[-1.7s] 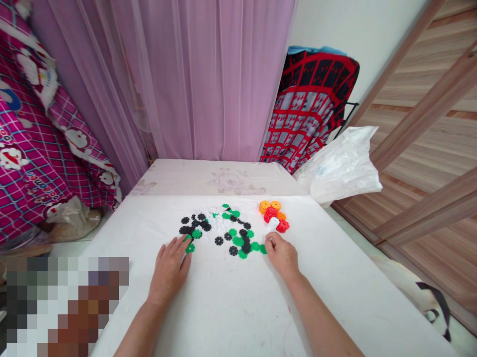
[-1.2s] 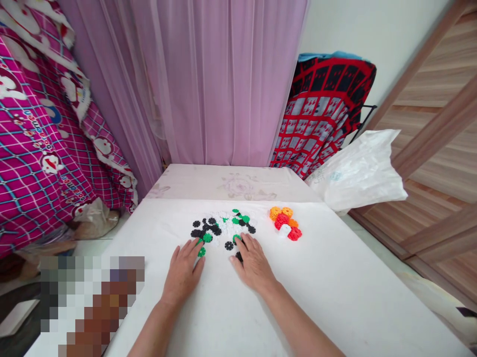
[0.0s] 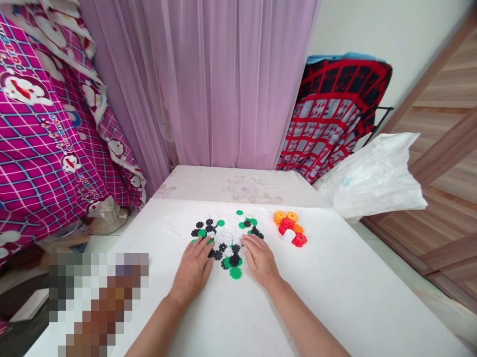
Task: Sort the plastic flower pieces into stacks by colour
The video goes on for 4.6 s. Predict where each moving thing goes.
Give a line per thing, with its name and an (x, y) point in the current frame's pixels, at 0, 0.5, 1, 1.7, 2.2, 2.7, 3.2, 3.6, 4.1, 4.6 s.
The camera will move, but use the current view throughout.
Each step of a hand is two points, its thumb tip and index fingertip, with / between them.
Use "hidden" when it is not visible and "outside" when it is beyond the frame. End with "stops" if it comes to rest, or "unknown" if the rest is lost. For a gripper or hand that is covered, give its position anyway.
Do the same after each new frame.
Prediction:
white flower piece: hidden hidden (254, 255) (215, 267) (233, 264) (233, 263) hidden hidden hidden hidden
white flower piece: hidden hidden hidden hidden hidden (251, 250) (234, 262) (234, 262) (233, 264) hidden
white flower piece: hidden hidden hidden hidden hidden hidden hidden hidden (246, 245) (236, 259)
left hand: (212, 259)/(217, 244) (231, 273)/(237, 257) (234, 278)/(240, 263) (197, 253)/(201, 241) stops
right hand: (245, 249)/(237, 242) (249, 265)/(241, 261) (256, 260)/(253, 251) (217, 273)/(212, 264) (235, 269)/(231, 257) (249, 251)/(247, 246) (238, 267)/(234, 260) (236, 267)/(233, 260) (242, 245)/(242, 240) (241, 260)/(239, 254)

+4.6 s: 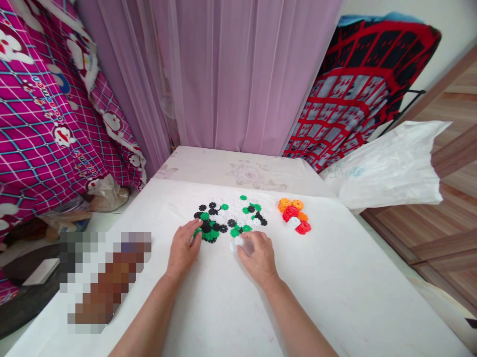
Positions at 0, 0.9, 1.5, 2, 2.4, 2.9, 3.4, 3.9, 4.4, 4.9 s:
white flower piece: hidden hidden (255, 235) (239, 242) (235, 244) (234, 245) (234, 245) hidden hidden hidden
white flower piece: hidden hidden hidden hidden hidden (268, 241) (265, 244) (237, 243) stops
right hand: (243, 243)/(242, 237) (256, 241)/(253, 238) (258, 239)/(258, 233) (242, 247)/(239, 239) (237, 248)/(234, 241) (273, 245)/(269, 242) (268, 250)/(265, 243) (242, 249)/(240, 241) (239, 248)/(237, 241) (246, 255)/(237, 254)

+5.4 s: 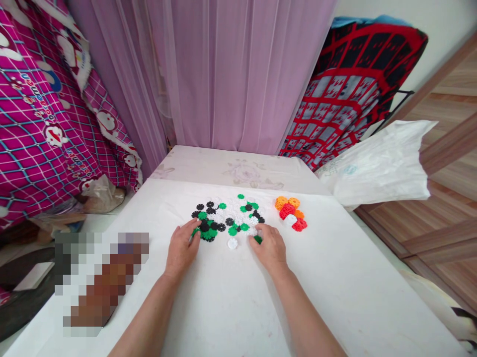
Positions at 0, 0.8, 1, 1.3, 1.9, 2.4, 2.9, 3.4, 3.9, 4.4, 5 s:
white flower piece: (252, 231) (233, 241) (232, 242) (233, 243) hidden hidden hidden hidden hidden hidden hidden
white flower piece: hidden hidden hidden (253, 233) (232, 242) (233, 243) (233, 243) (233, 243) (233, 243) hidden hidden
white flower piece: hidden hidden hidden hidden hidden hidden hidden (257, 229) (243, 235) (234, 242) (233, 243)
right hand: (254, 236)/(254, 229) (237, 246)/(236, 238) (236, 246)/(235, 240) (257, 237)/(254, 233) (243, 242)/(241, 245) (231, 249)/(228, 234) (231, 248)/(227, 234) (258, 233)/(258, 225) (248, 239)/(247, 227) (238, 246)/(232, 234) (245, 243)/(239, 235)

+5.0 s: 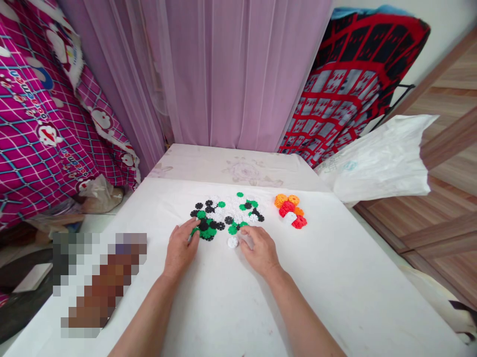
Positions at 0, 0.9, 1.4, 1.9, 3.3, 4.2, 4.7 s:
white flower piece: hidden (255, 219) (254, 219) (234, 240) (233, 242) (233, 242) hidden
white flower piece: hidden hidden hidden hidden hidden (256, 225) (234, 239)
right hand: (245, 241)/(239, 233) (256, 221)/(255, 213) (254, 220)/(255, 215) (233, 245)/(231, 237) (250, 231)/(250, 228) (256, 228)/(257, 225) (236, 244)/(235, 239)

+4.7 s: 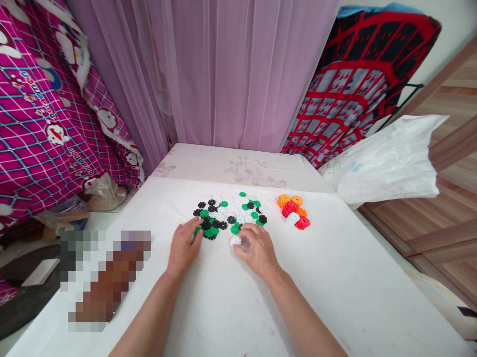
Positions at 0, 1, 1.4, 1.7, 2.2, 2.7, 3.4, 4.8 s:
white flower piece: hidden hidden hidden (260, 226) (255, 225) (235, 239) stops
right hand: (238, 244)/(237, 239) (260, 229)/(260, 226) (257, 228)/(257, 224) (260, 228)/(260, 224) (258, 224)/(255, 223) (239, 236)/(238, 239) (238, 245)/(237, 234) (246, 234)/(247, 227)

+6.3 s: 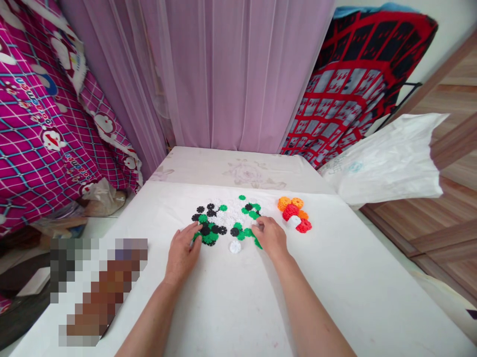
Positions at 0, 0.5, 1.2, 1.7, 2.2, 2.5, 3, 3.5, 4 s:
white flower piece: hidden (255, 227) (237, 241) (235, 246) (235, 246) (235, 246) (235, 246) hidden hidden
white flower piece: hidden hidden hidden hidden hidden (251, 221) (254, 224) (236, 243) (235, 245)
right hand: (255, 226)/(256, 223) (255, 228)/(257, 224) (240, 246)/(238, 240) (246, 239)/(244, 236) (252, 224)/(258, 223) (253, 223)/(257, 222) (252, 230)/(251, 216) (239, 249)/(234, 234) (241, 231)/(231, 231)

